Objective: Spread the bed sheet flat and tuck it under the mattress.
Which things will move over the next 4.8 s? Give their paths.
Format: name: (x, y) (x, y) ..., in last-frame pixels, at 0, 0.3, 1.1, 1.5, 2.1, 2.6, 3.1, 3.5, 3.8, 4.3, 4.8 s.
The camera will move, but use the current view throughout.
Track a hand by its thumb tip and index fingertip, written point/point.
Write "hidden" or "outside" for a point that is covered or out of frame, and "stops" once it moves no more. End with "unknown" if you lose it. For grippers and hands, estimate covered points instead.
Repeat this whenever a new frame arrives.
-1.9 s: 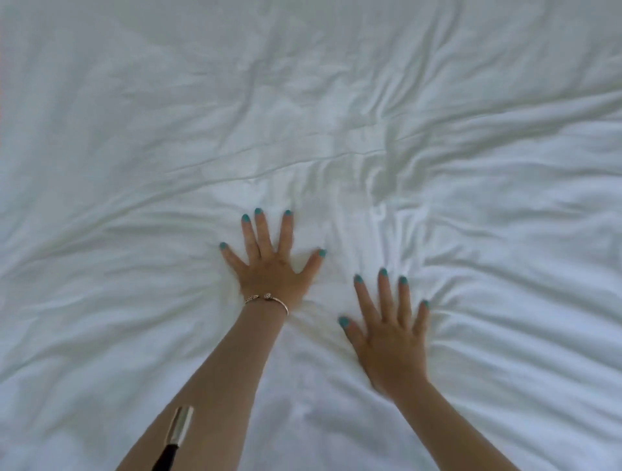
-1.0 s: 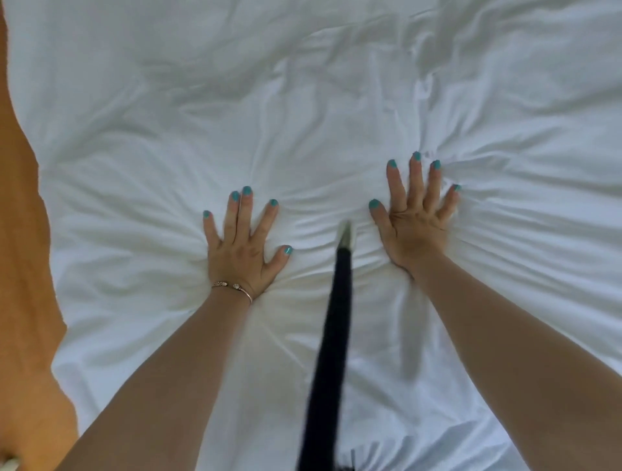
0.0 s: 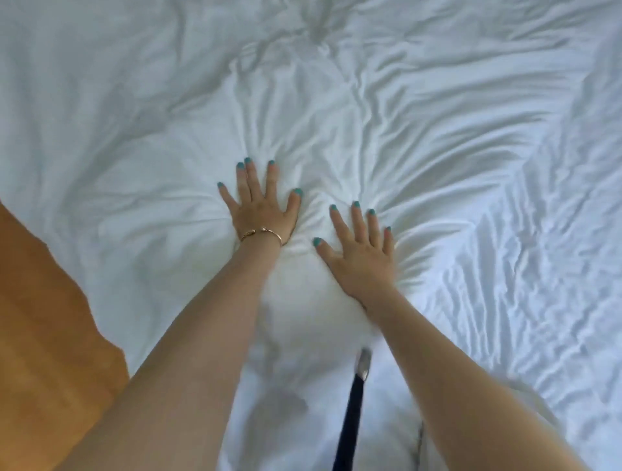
white quilt: (292, 165) (249, 170) (194, 143) (170, 102) (146, 158) (122, 178) (47, 196) (6, 167) outside outside outside
left hand: (295, 191)/(271, 164) (259, 341)/(245, 294) (153, 357)/(169, 311) (101, 246)/(80, 183) (2, 257)/(0, 257) outside outside outside outside outside outside
right hand: (318, 240)/(334, 206) (260, 348)/(284, 295) (264, 381)/(292, 343) (218, 415)/(282, 413) outside outside outside outside outside outside outside

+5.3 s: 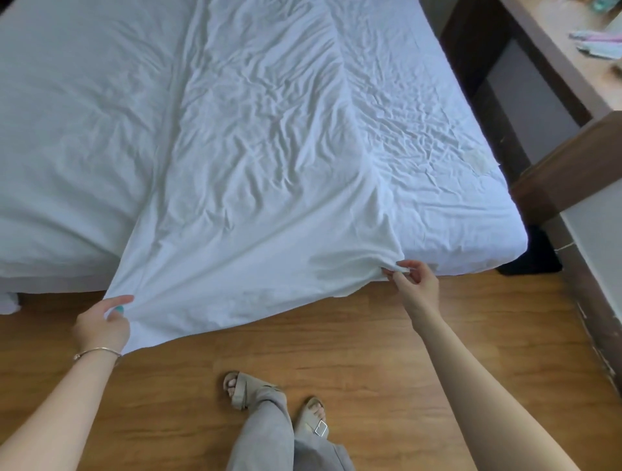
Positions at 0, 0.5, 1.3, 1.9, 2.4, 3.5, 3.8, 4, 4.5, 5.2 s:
white quilt: (219, 136) (202, 147) (181, 111) (181, 111) (181, 111) (181, 111) outside outside outside outside
left hand: (109, 317)/(132, 301) (121, 331)/(140, 307) (128, 426)/(133, 447) outside outside outside outside outside outside outside
right hand: (394, 274)/(397, 269) (394, 286)/(402, 286) (266, 373)/(279, 374) outside outside outside outside outside outside outside

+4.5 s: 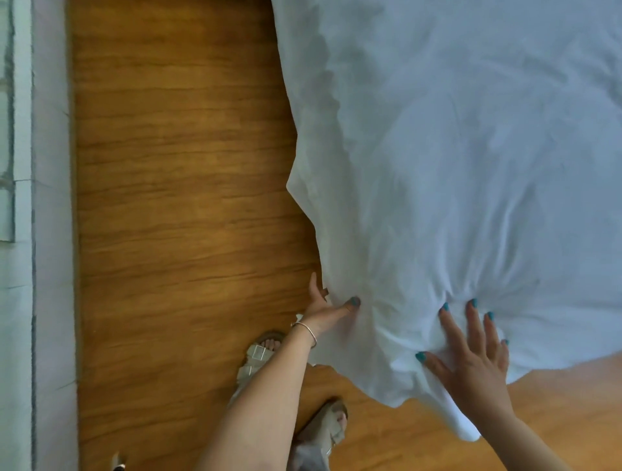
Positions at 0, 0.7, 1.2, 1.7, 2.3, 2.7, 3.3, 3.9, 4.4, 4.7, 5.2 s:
white quilt: (466, 175) outside outside outside outside outside outside outside outside outside outside
left hand: (363, 299)/(317, 275) (362, 345)/(334, 262) outside outside outside outside outside outside outside outside outside
right hand: (420, 350)/(445, 308) (378, 459)/(452, 359) outside outside outside outside outside outside outside outside outside

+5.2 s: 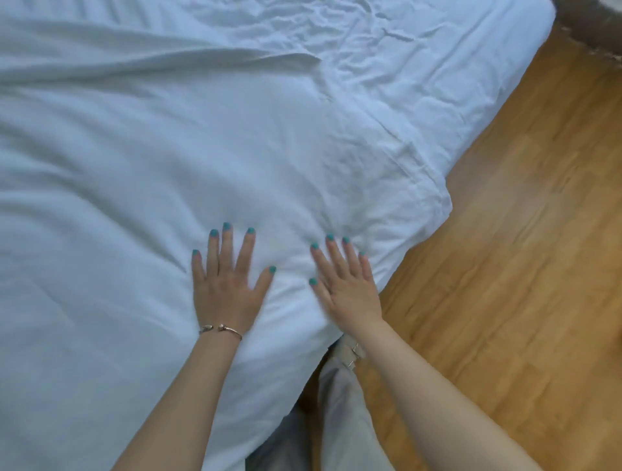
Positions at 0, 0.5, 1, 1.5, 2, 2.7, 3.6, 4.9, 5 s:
white quilt: (185, 223) (176, 291) (147, 355) (145, 403) outside stops
left hand: (267, 268)/(247, 234) outside outside outside outside outside outside outside outside
right hand: (314, 278)/(316, 243) (292, 459)/(265, 416) outside outside outside outside outside outside outside

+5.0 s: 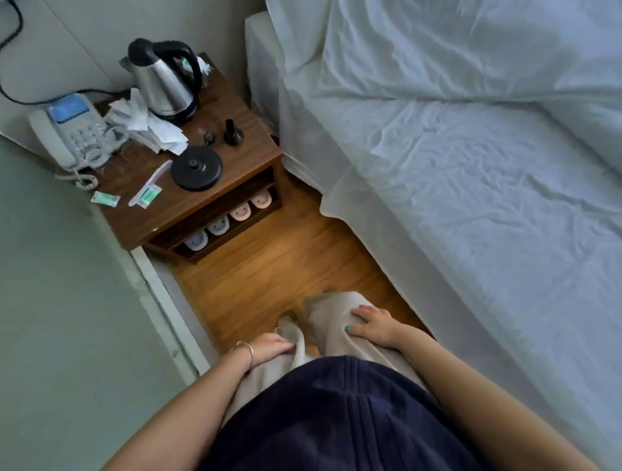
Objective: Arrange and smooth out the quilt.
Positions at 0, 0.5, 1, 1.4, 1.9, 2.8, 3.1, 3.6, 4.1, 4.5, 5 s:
white quilt: (505, 53) (505, 53) (505, 53) (487, 59) (493, 49) (490, 23) (473, 26) (456, 38) (462, 49) (477, 37) (484, 7)
left hand: (292, 347)/(291, 352) (325, 187)/(323, 191) (381, 55)/(380, 47) (365, 33)/outside outside outside outside outside outside outside outside
right hand: (345, 326)/(350, 309) (374, 188)/(372, 194) (414, 86)/(423, 94) (410, 53)/(449, 53) (440, 26)/outside outside outside outside outside outside outside

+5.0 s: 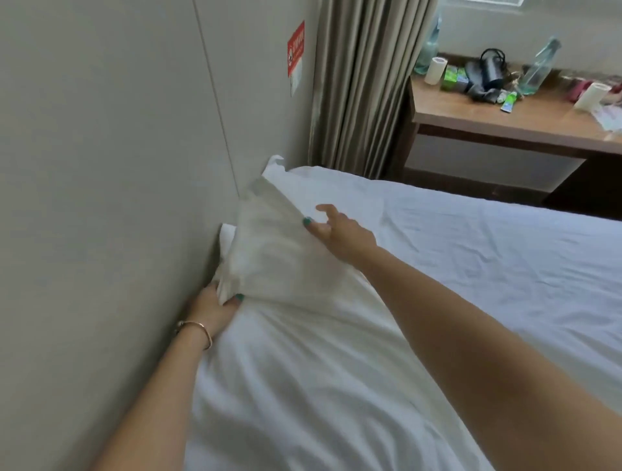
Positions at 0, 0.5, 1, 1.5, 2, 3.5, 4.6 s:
white quilt: (335, 369) (334, 379) (454, 439) outside outside outside (431, 405)
left hand: (245, 295)/(235, 285) (263, 270)/(241, 258) (433, 370)/(447, 341) (591, 407)/(587, 382) (594, 361)/(589, 355) (613, 382)/(598, 352) (416, 306)/(406, 310)
right hand: (303, 221)/(316, 209) (322, 268)/(318, 241) (493, 399)/(493, 365) outside outside outside (485, 314)/(491, 317)

